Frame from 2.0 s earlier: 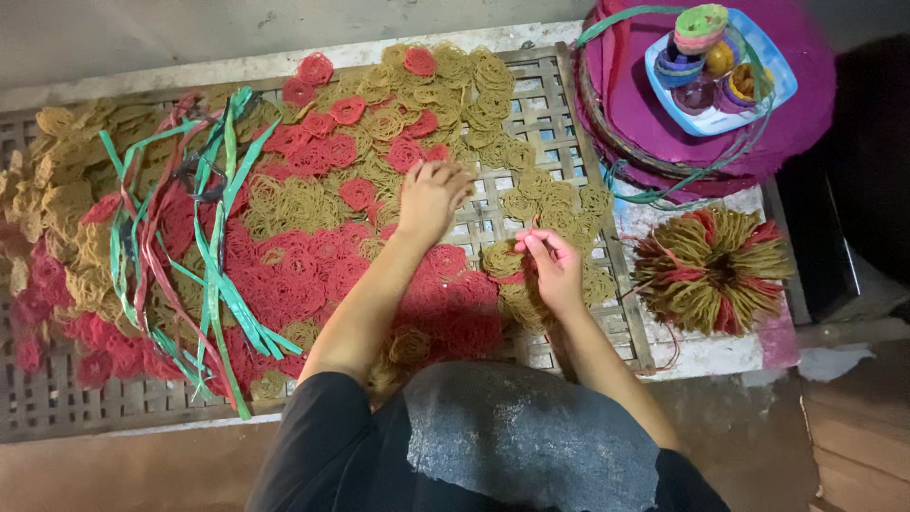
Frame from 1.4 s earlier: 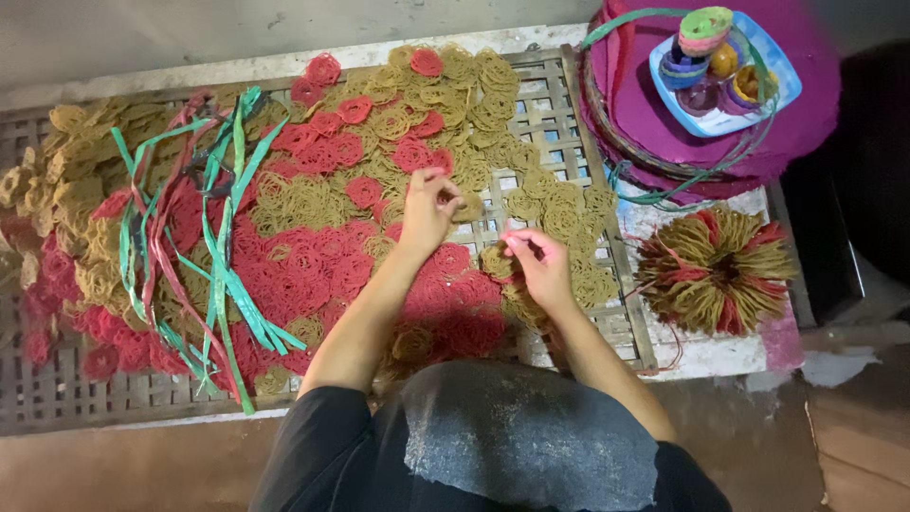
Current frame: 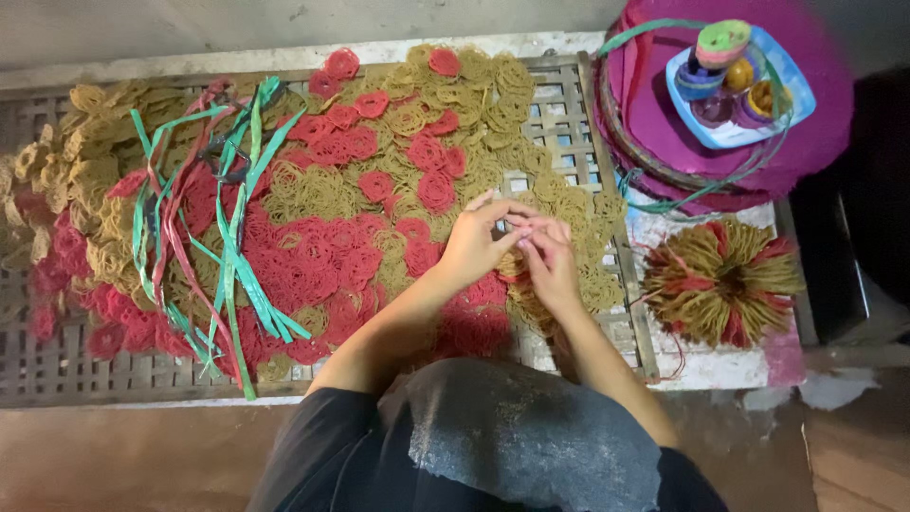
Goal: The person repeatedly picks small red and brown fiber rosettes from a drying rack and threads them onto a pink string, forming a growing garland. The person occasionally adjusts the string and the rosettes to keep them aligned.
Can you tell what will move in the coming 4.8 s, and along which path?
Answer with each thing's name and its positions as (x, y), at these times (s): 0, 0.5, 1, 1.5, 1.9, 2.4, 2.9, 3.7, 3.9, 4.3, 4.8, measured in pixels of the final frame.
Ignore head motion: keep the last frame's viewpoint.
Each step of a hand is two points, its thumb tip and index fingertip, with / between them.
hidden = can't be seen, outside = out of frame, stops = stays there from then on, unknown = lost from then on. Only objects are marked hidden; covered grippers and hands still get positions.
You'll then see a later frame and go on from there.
pink string garland of rosettes: (523, 292) (521, 289) (518, 290) (522, 287) (523, 285) (521, 287) (514, 285) (514, 277) (515, 285) (571, 315) (563, 320)
red fiber rosette: (425, 152) (450, 161) (500, 218) (504, 243) (507, 249) (503, 253) hidden hidden hidden hidden hidden
red fiber rosette: (435, 191) (435, 191) (435, 191) (435, 191) (435, 191) (444, 199) (491, 212) (496, 252) (496, 262) (554, 338) (506, 327)
left hand: (525, 231)/(531, 214) (442, 163)/(447, 143) (490, 221)/(503, 207) (501, 228)/(514, 219) (428, 210)/(458, 166) (438, 178)/(441, 166) (476, 208)/(490, 197) (479, 219)/(475, 203) (496, 221)/(495, 211) (563, 233)/(561, 226) (440, 277)/(441, 272)
right hand: (522, 240)/(517, 231) (515, 243)/(511, 238) (510, 236)/(503, 238) (530, 232)/(528, 214) (528, 237)/(518, 234) (517, 238)/(508, 237) (502, 232)/(493, 235) (576, 363)/(591, 354) (578, 352)/(584, 353) (619, 325)/(617, 323) (641, 326)/(641, 326)

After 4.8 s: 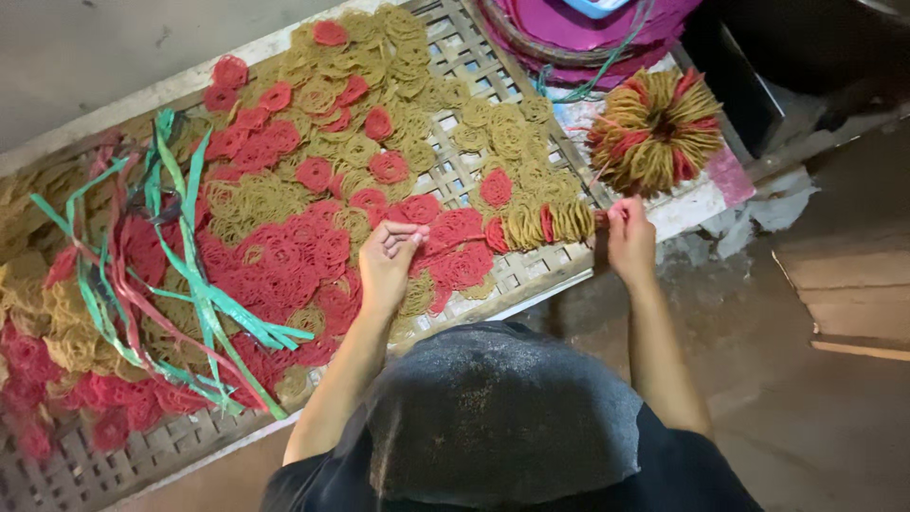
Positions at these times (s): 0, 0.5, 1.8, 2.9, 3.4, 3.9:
pink string garland of rosettes: (543, 226) (553, 222) (560, 220) (563, 216) (557, 218) (557, 219)
brown fiber rosette: hidden hidden (448, 206) (490, 235) hidden hidden
brown fiber rosette: hidden hidden hidden hidden (404, 210) (433, 207)
left hand: (417, 235)/(416, 230) (475, 222)/(475, 216) (443, 213)/(444, 187) (429, 202)/(417, 176) (393, 207)/(399, 189) (427, 216)/(433, 194)
right hand: (612, 203)/(611, 204) (480, 230)/(469, 234) (470, 216)/(469, 219) (493, 207)/(484, 217) (454, 227)/(450, 223) (452, 221)/(449, 223)

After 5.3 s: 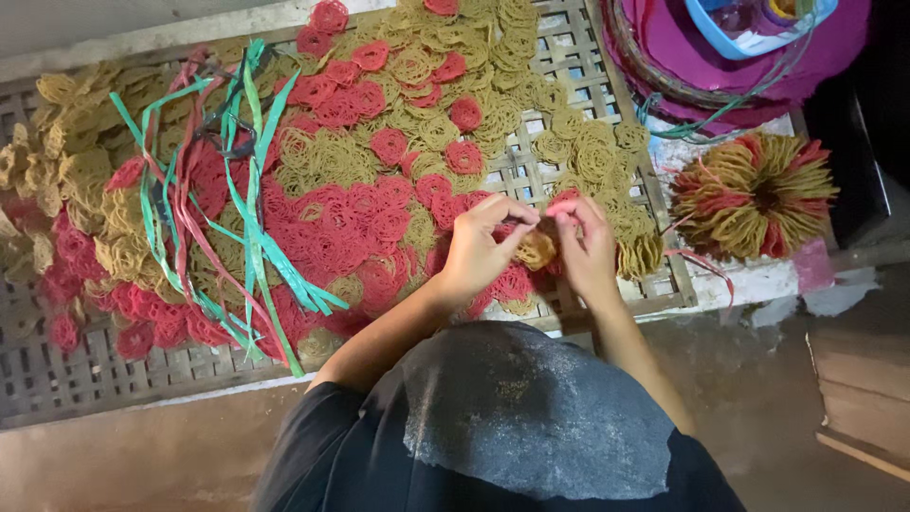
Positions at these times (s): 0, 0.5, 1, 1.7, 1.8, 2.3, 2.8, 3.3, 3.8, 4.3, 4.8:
brown fiber rosette: hidden hidden (495, 169) (530, 212) (530, 225) hidden hidden hidden hidden hidden hidden
brown fiber rosette: hidden hidden hidden hidden hidden hidden (466, 174) (499, 195) (516, 209) (535, 242) hidden
left hand: (530, 226)/(532, 218) (438, 145)/(412, 119) (488, 176)/(485, 157) (509, 201)/(527, 195) (515, 207)/(531, 196) (427, 159)/(431, 146) (451, 174)/(453, 160) (487, 205)/(493, 185) (508, 212)/(514, 203) (453, 151)/(439, 123) (443, 156)/(448, 147)
right hand: (560, 214)/(554, 216) (530, 229)/(517, 233) (523, 225)/(518, 221) (540, 217)/(537, 200) (574, 209)/(579, 190) (551, 223)/(537, 220) (517, 226)/(513, 222) (507, 216)/(503, 216) (542, 209)/(548, 197) (548, 217)/(538, 221) (520, 223)/(515, 219)

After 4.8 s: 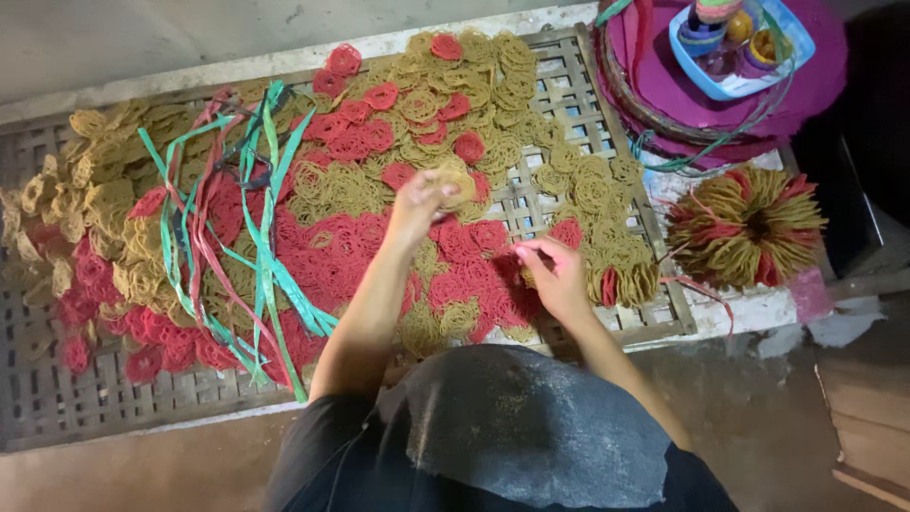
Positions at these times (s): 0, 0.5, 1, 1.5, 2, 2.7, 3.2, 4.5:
brown fiber rosette: (454, 188) (502, 222) (528, 263) (535, 264) hidden hidden hidden hidden
brown fiber rosette: hidden hidden hidden hidden (472, 194) (502, 225) (532, 267) hidden
left hand: (448, 186)/(452, 178) (491, 232)/(506, 222) (520, 238)/(529, 230) (466, 205)/(450, 180) (460, 183)/(458, 176) (499, 233)/(503, 233) (538, 241)/(547, 228) (499, 222)/(518, 215)
right hand: (521, 250)/(517, 246) (510, 237)/(505, 242) (544, 243)/(540, 224) (550, 241)/(538, 242) (529, 249)/(521, 242) (512, 234)/(506, 238) (540, 249)/(537, 243) (516, 229)/(510, 233)

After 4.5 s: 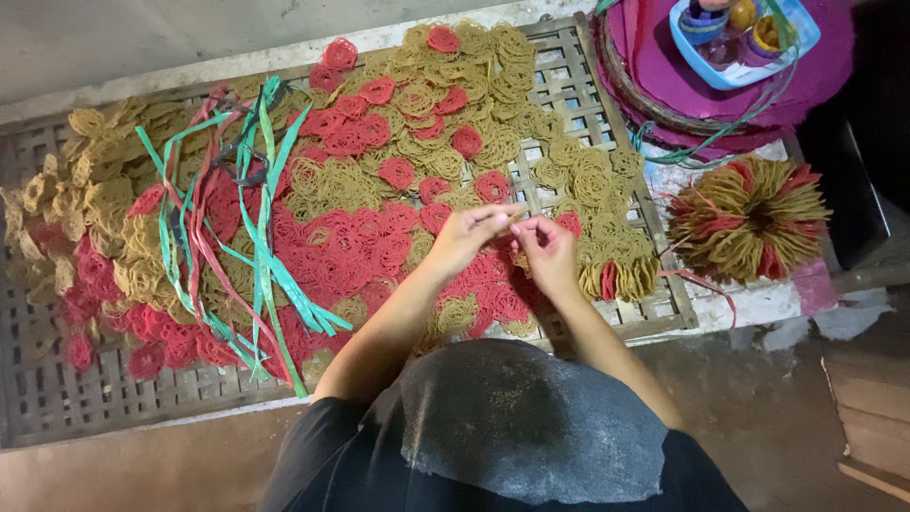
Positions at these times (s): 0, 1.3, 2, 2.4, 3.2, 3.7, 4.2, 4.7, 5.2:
brown fiber rosette: hidden hidden (476, 189) (514, 224) (527, 254) hidden hidden hidden hidden
red fiber rosette: hidden hidden hidden hidden (501, 227) (495, 210) (517, 222) (527, 238) (524, 243)
red fiber rosette: (492, 186) (492, 186) (492, 186) (492, 186) (492, 186) (492, 186) (492, 186) (492, 186) (517, 190)
left hand: (498, 216)/(517, 209) (461, 191)/(460, 181) (465, 200)/(469, 189) (492, 233)/(503, 220) (504, 239)/(482, 211) (491, 211)/(498, 188) (502, 226)/(523, 215) (525, 209)/(545, 196) (524, 201)/(517, 173)
right hand: (515, 223)/(509, 227) (531, 242)/(526, 236) (504, 241)/(501, 238) (509, 230)/(503, 225) (539, 233)/(534, 223) (516, 232)/(512, 232) (518, 232)/(516, 234) (536, 231)/(526, 228) (532, 239)/(528, 231)

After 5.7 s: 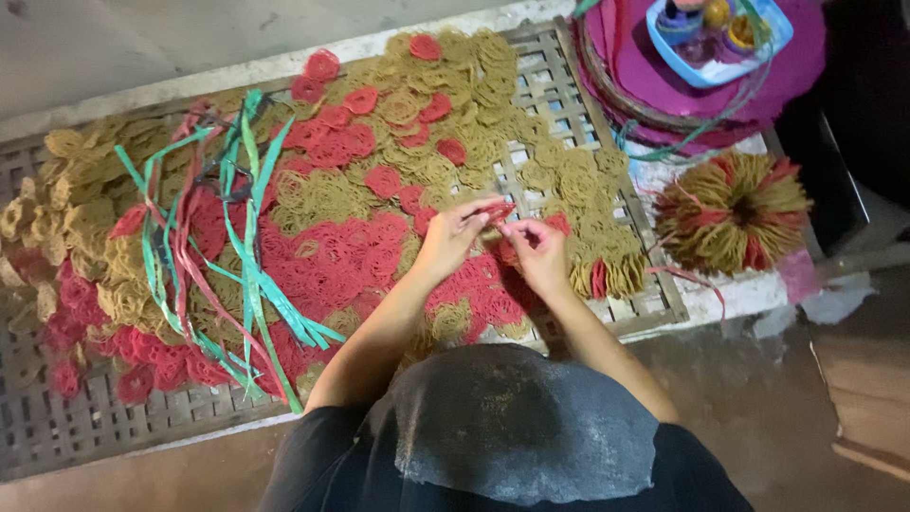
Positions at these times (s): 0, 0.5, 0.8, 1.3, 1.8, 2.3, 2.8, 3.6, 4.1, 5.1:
red fiber rosette: (496, 212) (498, 224) (502, 225) (501, 224) (510, 222) (505, 236) (503, 241) hidden hidden hidden
brown fiber rosette: hidden hidden hidden hidden hidden hidden (463, 186) (501, 230) (517, 244) hidden
left hand: (484, 216)/(498, 201) (470, 224)/(483, 207) (472, 225)/(484, 208) (468, 235)/(478, 218) (485, 236)/(500, 224) (461, 187)/(485, 163) (453, 188)/(459, 176) (480, 223)/(501, 212) (460, 198)/(442, 175) (484, 217)/(499, 202)
right hand: (506, 226)/(501, 226) (501, 240)/(498, 239) (496, 241)/(494, 243) (496, 244)/(492, 243) (512, 239)/(516, 227) (526, 238)/(518, 235) (505, 243)/(503, 242) (528, 225)/(530, 209) (528, 237)/(523, 229) (506, 226)/(504, 228)

